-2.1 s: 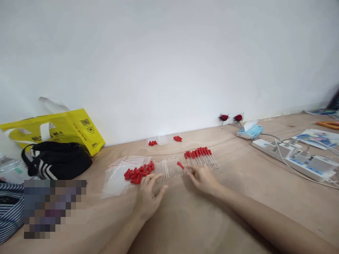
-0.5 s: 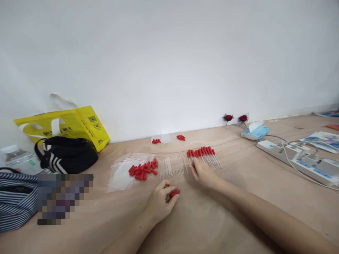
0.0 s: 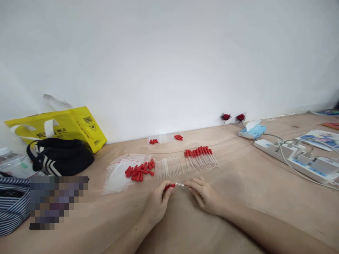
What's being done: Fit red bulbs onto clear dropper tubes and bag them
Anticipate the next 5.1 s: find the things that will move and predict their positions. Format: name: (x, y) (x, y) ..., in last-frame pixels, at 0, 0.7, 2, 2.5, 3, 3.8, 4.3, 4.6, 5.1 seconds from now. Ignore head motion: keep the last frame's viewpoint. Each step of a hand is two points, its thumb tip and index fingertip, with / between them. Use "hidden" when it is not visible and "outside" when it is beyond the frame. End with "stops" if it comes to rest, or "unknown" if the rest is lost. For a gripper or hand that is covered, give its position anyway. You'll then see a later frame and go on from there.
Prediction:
red rubber bulb: (171, 186) (173, 196) (193, 154) stops
clear dropper tube: (182, 185) (183, 194) (197, 161) hidden hidden (196, 164) stops
red rubber bulb: hidden hidden hidden hidden (149, 174) (172, 189) (170, 191) (173, 196) (171, 194)
clear dropper tube: hidden hidden hidden hidden hidden (183, 186) (181, 191) (183, 195) (181, 192)
left hand: (171, 188)/(175, 188) (176, 196)/(178, 200) (151, 178)/(148, 176) (154, 175)/(153, 173) (152, 175)/(152, 172) (175, 190)/(176, 192) (175, 191)/(177, 193) (177, 197)/(179, 200) (177, 194)/(178, 198)
right hand: (192, 190)/(181, 187) (190, 195)/(185, 199) (198, 159)/(197, 158) (185, 162)/(186, 164) (183, 162)/(185, 162) (191, 189)/(184, 188) (187, 196)/(182, 195) (189, 195)/(186, 198) (184, 194)/(182, 195)

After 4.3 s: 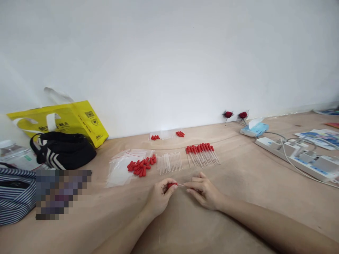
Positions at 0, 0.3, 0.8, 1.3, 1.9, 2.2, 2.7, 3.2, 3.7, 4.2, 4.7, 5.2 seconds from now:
red rubber bulb: (172, 185) (175, 190) (173, 188) (184, 151) (185, 150) (185, 150) (185, 150) (185, 150) (185, 150) (185, 150) (185, 150) hidden
clear dropper tube: (183, 186) (185, 189) (183, 187) (188, 158) hidden hidden hidden (188, 160) (188, 160) (188, 160) (188, 160) hidden
red rubber bulb: hidden hidden hidden hidden hidden (144, 171) (171, 181) (172, 181) (171, 187) (171, 188) (168, 181) (182, 151)
clear dropper tube: hidden hidden hidden hidden hidden hidden (187, 164) (184, 181) (182, 186) (180, 187) (178, 182) (184, 159)
left hand: (176, 186)/(178, 188) (179, 191)/(180, 194) (178, 189)/(179, 192) (151, 172)/(150, 167) (148, 171)/(142, 170) (145, 170)/(141, 172) (171, 183)/(172, 181) (175, 183)/(177, 184) (176, 187)/(177, 192) (176, 188)/(176, 194) (171, 182)/(171, 180) (148, 169)/(149, 166)
right hand: (189, 190)/(183, 189) (190, 190)/(187, 193) (186, 188)/(183, 190) (188, 159)/(187, 157) (183, 157)/(185, 159) (182, 159)/(184, 161) (187, 164)/(187, 164) (191, 185)/(182, 181) (188, 190)/(182, 190) (185, 187)/(181, 191) (184, 182)/(181, 183) (186, 158)/(185, 156)

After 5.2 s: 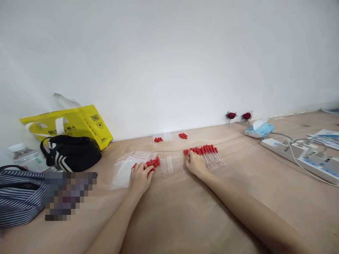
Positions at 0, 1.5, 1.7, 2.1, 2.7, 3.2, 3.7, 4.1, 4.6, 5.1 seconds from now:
red rubber bulb: hidden (173, 183) (175, 185) (176, 184) (176, 185) (178, 191) (177, 190) (185, 157) (185, 152) (185, 152)
clear dropper tube: hidden (192, 181) (189, 181) (186, 186) (185, 186) (187, 188) (186, 189) (190, 163) (188, 160) hidden
red rubber bulb: hidden (151, 176) (151, 176) (151, 176) (151, 176) (151, 176) (151, 176) (151, 176) (150, 175) (165, 176)
left hand: (152, 170)/(153, 167) (175, 185)/(178, 181) (177, 185)/(181, 185) (179, 186)/(182, 184) (179, 186)/(181, 187) (181, 190)/(183, 194) (181, 190)/(182, 194) (158, 176)/(156, 172) (151, 176)/(151, 174) (163, 179)/(168, 177)
right hand: (190, 160)/(188, 157) (197, 182)/(194, 183) (195, 184)/(191, 184) (193, 189)/(188, 188) (193, 190)/(188, 190) (193, 188)/(188, 190) (189, 188)/(186, 192) (191, 166)/(189, 166) (189, 157)/(190, 156) (185, 163)/(187, 164)

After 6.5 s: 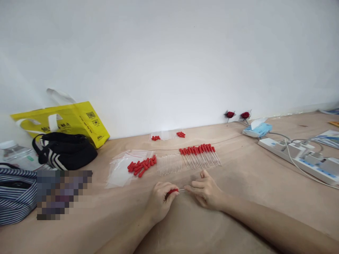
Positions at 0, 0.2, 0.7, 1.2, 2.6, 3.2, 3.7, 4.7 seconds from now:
red rubber bulb: (173, 191) (174, 193) (174, 192) (180, 160) (181, 151) (181, 151) (181, 151) hidden
clear dropper tube: (183, 190) (183, 191) (183, 190) (187, 165) hidden (186, 161) (186, 161) hidden
red rubber bulb: hidden hidden hidden hidden hidden (178, 188) (179, 189) (182, 152)
clear dropper tube: hidden hidden hidden hidden (185, 162) (184, 189) (186, 188) (186, 159)
left hand: (177, 190)/(179, 194) (178, 192)/(180, 195) (179, 192)/(181, 196) (163, 178)/(161, 167) (152, 169)/(151, 164) (178, 189)/(181, 186) (178, 190)/(180, 190) (146, 172)/(143, 167)
right hand: (191, 190)/(184, 190) (191, 190)/(186, 190) (187, 190)/(184, 192) (192, 169)/(189, 168) (189, 157)/(191, 159) (188, 190)/(186, 191) (191, 189)/(188, 192) (189, 155)/(191, 160)

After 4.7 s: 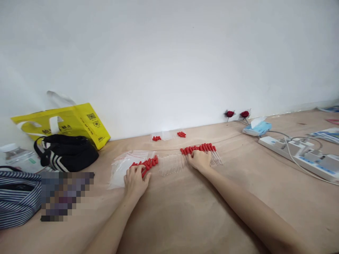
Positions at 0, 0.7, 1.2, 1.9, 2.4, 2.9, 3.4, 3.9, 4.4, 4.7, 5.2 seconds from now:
red rubber bulb: hidden hidden (157, 173) (174, 181) (171, 184) (178, 193) (178, 193) (183, 154) (181, 151) stops
clear dropper tube: hidden hidden hidden (186, 179) (183, 184) (187, 190) (186, 191) (187, 161) (184, 159) hidden hidden
left hand: (148, 173)/(145, 168) (145, 172)/(141, 173) (157, 174)/(156, 177) (175, 183)/(179, 182) (175, 183)/(178, 183) (181, 193)/(182, 197) (182, 194)/(182, 198) (156, 174)/(153, 167) (147, 170)/(147, 167) (146, 169)/(148, 168) (171, 188)/(176, 190)
right hand: (190, 154)/(193, 159) (185, 158)/(187, 158) (185, 161)/(184, 164) (199, 183)/(188, 179) (191, 190)/(183, 187) (198, 189)/(189, 190) (191, 190)/(189, 193) (188, 163)/(187, 161) (184, 158)/(184, 159) (183, 160)/(184, 162) (188, 159)/(189, 160)

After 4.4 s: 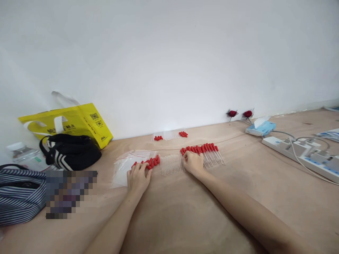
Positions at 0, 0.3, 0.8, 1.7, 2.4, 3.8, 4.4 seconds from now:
red rubber bulb: hidden hidden (178, 187) (176, 182) (178, 192) (183, 152) (181, 152)
clear dropper tube: hidden hidden (186, 157) (186, 182) (188, 191) (188, 159) hidden
left hand: (149, 170)/(149, 166) (148, 168)/(150, 167) (173, 187)/(178, 189) (177, 184)/(179, 185) (182, 192)/(183, 195) (155, 172)/(154, 165) (157, 161)/(152, 160)
right hand: (186, 157)/(186, 158) (185, 160)/(186, 162) (190, 159)/(191, 160) (195, 185)/(190, 186) (196, 192)/(192, 194) (190, 160)/(188, 158) (183, 159)/(186, 160)

